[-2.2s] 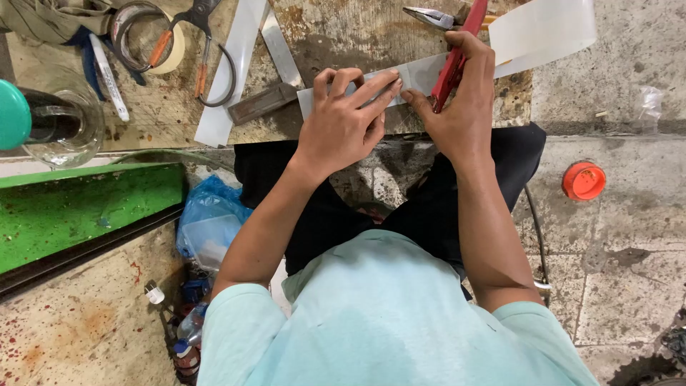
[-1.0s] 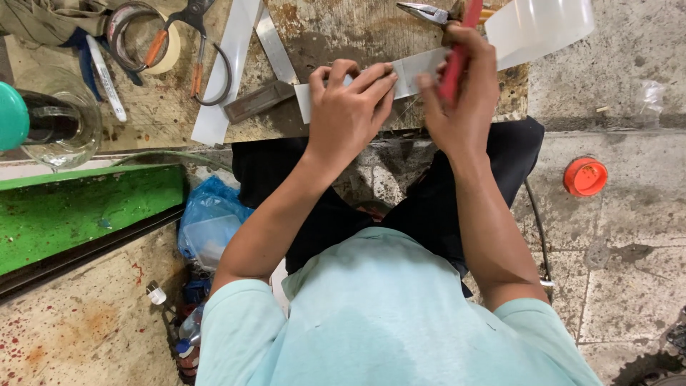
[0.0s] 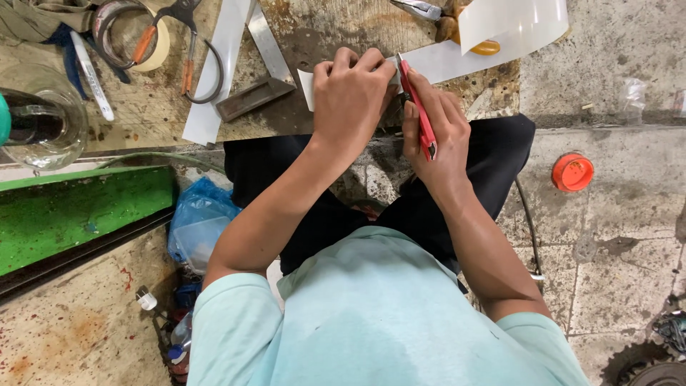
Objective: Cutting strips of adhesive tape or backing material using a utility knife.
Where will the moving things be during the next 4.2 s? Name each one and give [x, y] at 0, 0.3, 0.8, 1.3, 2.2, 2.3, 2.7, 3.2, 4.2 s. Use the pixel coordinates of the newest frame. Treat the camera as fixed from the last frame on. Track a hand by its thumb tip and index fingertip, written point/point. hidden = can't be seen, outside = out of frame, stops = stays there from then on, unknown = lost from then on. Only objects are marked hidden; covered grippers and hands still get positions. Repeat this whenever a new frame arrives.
red utility knife: [417, 107] [420, 123] [436, 92] [426, 57] [434, 62] [433, 63] [428, 73] [425, 77] [435, 90]
long translucent white strip: [456, 60] [454, 61] [449, 60] [469, 43] [457, 56] [455, 59] [444, 61] [435, 61] [415, 67]
small translucent plastic template piece: [392, 71] [388, 75] [380, 81] [368, 87] stops
left hand: [378, 80]/[381, 70] [382, 83]/[383, 74] [386, 93]/[383, 70] [380, 114]/[371, 73] [387, 138]/[380, 84] [388, 142]/[380, 84] [377, 134]/[376, 85] [379, 130]/[379, 84] [377, 93]/[376, 82]
right hand: [411, 109]/[415, 73] [414, 122]/[415, 84] [418, 106]/[422, 71] [392, 80]/[420, 39] [395, 84]/[428, 41] [396, 86]/[429, 43] [390, 89]/[425, 47] [387, 91]/[421, 49] [416, 82]/[433, 49]

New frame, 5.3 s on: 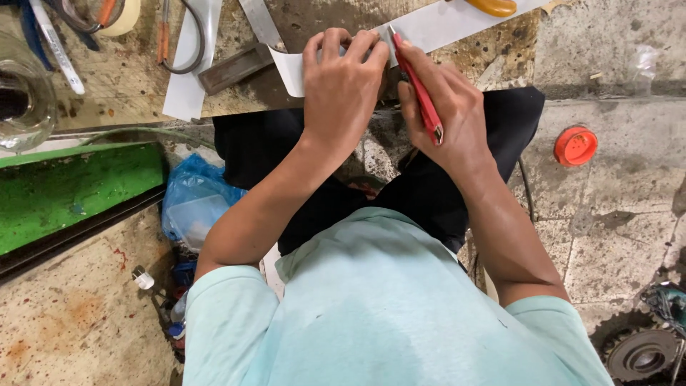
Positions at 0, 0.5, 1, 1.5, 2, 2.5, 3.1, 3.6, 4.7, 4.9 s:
red utility knife: [418, 88] [430, 126] [431, 27] [439, 9] [419, 56] [434, 40] [436, 37] [436, 38] [448, 84] [437, 93]
long translucent white strip: [450, 19] [457, 20] [480, 15] [482, 10] [463, 26] [456, 34] [456, 31] [449, 38] [459, 33] [454, 36]
small translucent plastic template piece: [384, 43] [376, 49] [369, 55] [386, 50] [370, 65] [373, 63] [369, 62] [369, 62] [383, 56] [382, 57]
left hand: [367, 63]/[377, 49] [375, 58]/[376, 51] [363, 66]/[369, 15] [392, 79]/[396, 63] [382, 114]/[384, 53] [381, 97]/[384, 55] [381, 100]/[384, 55] [382, 97]/[385, 60] [388, 63]/[383, 58] [391, 64]/[385, 57]
right hand: [405, 86]/[407, 40] [420, 129]/[422, 85] [378, 59]/outside [427, 15]/outside [393, 79]/[418, 38] [404, 72]/[436, 19] [396, 72]/[434, 20] [389, 66]/[436, 19] [456, 93]/[447, 30] [433, 95]/[428, 47]

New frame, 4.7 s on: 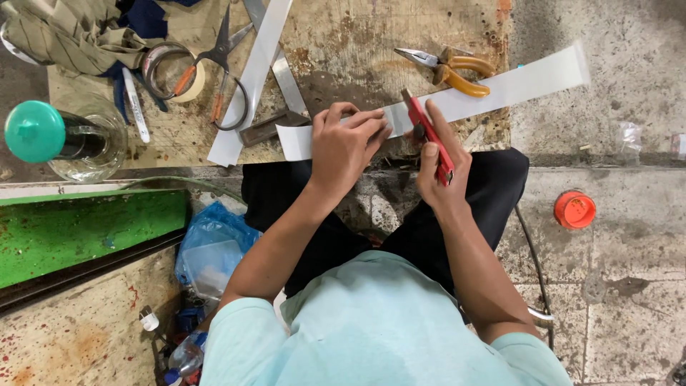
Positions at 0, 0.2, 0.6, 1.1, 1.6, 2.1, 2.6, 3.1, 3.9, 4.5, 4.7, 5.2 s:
red utility knife: [430, 139] [423, 147] [417, 149] [418, 178] [418, 114] [422, 104] [432, 94] [440, 101] stops
left hand: [387, 126]/[384, 122] [390, 126]/[385, 122] [390, 125]/[385, 121] [390, 123]/[383, 125] [384, 121]/[381, 117] [375, 126]/[389, 111] [378, 140]/[394, 134] [380, 135]/[400, 90] [378, 138]/[399, 102] [384, 139]/[400, 118] stops
right hand: [435, 146]/[428, 103] [419, 148]/[415, 114] [410, 147]/[406, 119] [411, 179]/[408, 147] [404, 128]/[407, 95] [402, 123]/[410, 84] [403, 110]/[425, 69] [412, 123]/[420, 87] [405, 131]/[424, 87] stops

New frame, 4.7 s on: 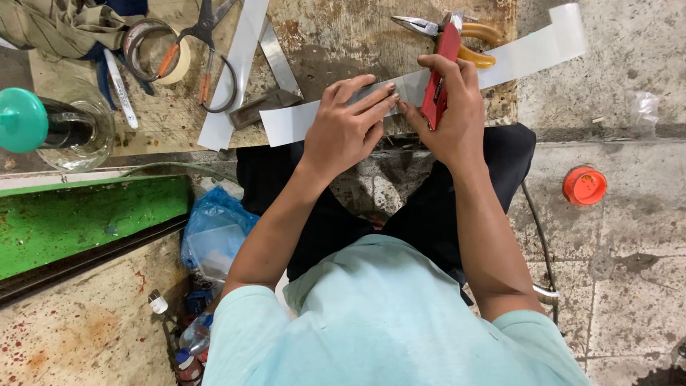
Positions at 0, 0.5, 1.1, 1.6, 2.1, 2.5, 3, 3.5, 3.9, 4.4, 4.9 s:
red utility knife: [441, 73] [442, 73] [457, 86] [429, 123] [431, 146] [429, 161] [440, 98] [421, 72] [432, 54] [443, 53] [444, 60]
long translucent white strip: [434, 84] [439, 81] [434, 82] [443, 79] [439, 81] [439, 85] [419, 91] [407, 92] [410, 90] [422, 82] [425, 84]
small translucent plastic template piece: [377, 99] [379, 97] [390, 92] [397, 92] [386, 95] [378, 98] [368, 101] [357, 101] [365, 102] [370, 98] [373, 99]
left hand: [379, 116]/[395, 96] [380, 115]/[395, 95] [395, 101]/[394, 96] [392, 101]/[389, 96] [388, 102]/[393, 95] [390, 102]/[392, 99] [365, 110]/[368, 101] [355, 113]/[365, 96] [355, 124]/[367, 98] [372, 145]/[384, 97] [378, 140]/[381, 90]
right hand: [404, 103]/[422, 60] [405, 103]/[424, 59] [445, 96]/[453, 56] [422, 125]/[426, 97] [425, 150]/[426, 120] [424, 165]/[427, 133] [421, 118]/[428, 91] [394, 114]/[412, 72] [380, 95]/[401, 53] [396, 99]/[416, 56] [396, 107]/[414, 64]

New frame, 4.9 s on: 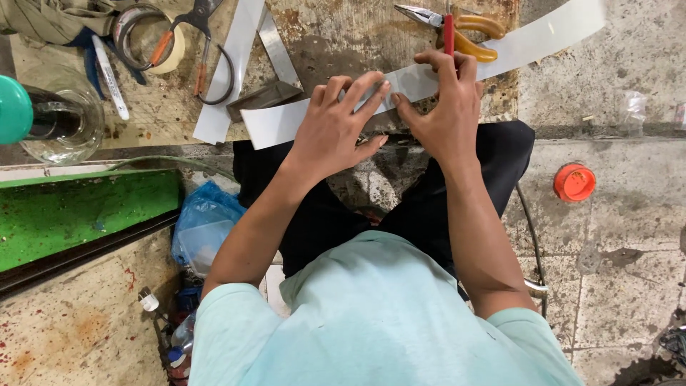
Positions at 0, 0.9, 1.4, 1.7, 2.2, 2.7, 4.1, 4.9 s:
red utility knife: [449, 54] [446, 53] [446, 52] [448, 53] [447, 55] [472, 70] [416, 122] [435, 157]
left hand: [380, 135]/[384, 84] [370, 131]/[384, 87] [381, 127]/[383, 89] [382, 128]/[384, 89] [381, 120]/[384, 89] [384, 96]/[382, 90] [383, 95]/[381, 84] [391, 98]/[383, 80]
right hand: [398, 101]/[419, 57] [395, 100]/[416, 56] [395, 102]/[417, 56] [395, 100]/[417, 56] [394, 100]/[418, 55] [471, 91]/[464, 43] [392, 118]/[404, 81] [409, 152]/[426, 113]

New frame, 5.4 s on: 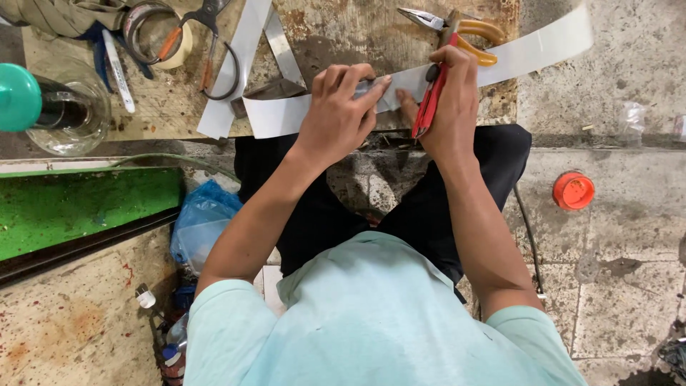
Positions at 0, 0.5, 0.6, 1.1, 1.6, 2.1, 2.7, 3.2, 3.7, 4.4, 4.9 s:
red utility knife: [435, 81] [455, 76] [446, 79] [444, 80] [450, 77] [444, 80] [445, 80] [444, 81] [484, 96] [430, 118] [420, 120]
small translucent plastic template piece: [370, 92] [396, 85] [401, 84] [395, 91] [390, 91] [384, 92] [384, 93] [384, 91] [394, 86] [398, 91] [399, 85]
left hand: [373, 105]/[384, 79] [398, 141]/[399, 85] [405, 145]/[401, 84] [386, 124]/[394, 88] [386, 105]/[397, 87] [386, 114]/[398, 88] [386, 114]/[398, 87] [385, 114]/[397, 89] [396, 90]/[392, 84] [391, 99]/[391, 86] [388, 97]/[393, 86]
right hand: [398, 86]/[436, 55] [422, 72]/[447, 49] [418, 79]/[438, 58] [403, 87]/[438, 61] [410, 93]/[444, 58] [400, 99]/[437, 60] [403, 99]/[439, 60] [403, 101]/[438, 61] [488, 89]/[477, 55] [414, 116]/[422, 81] [409, 117]/[416, 81]

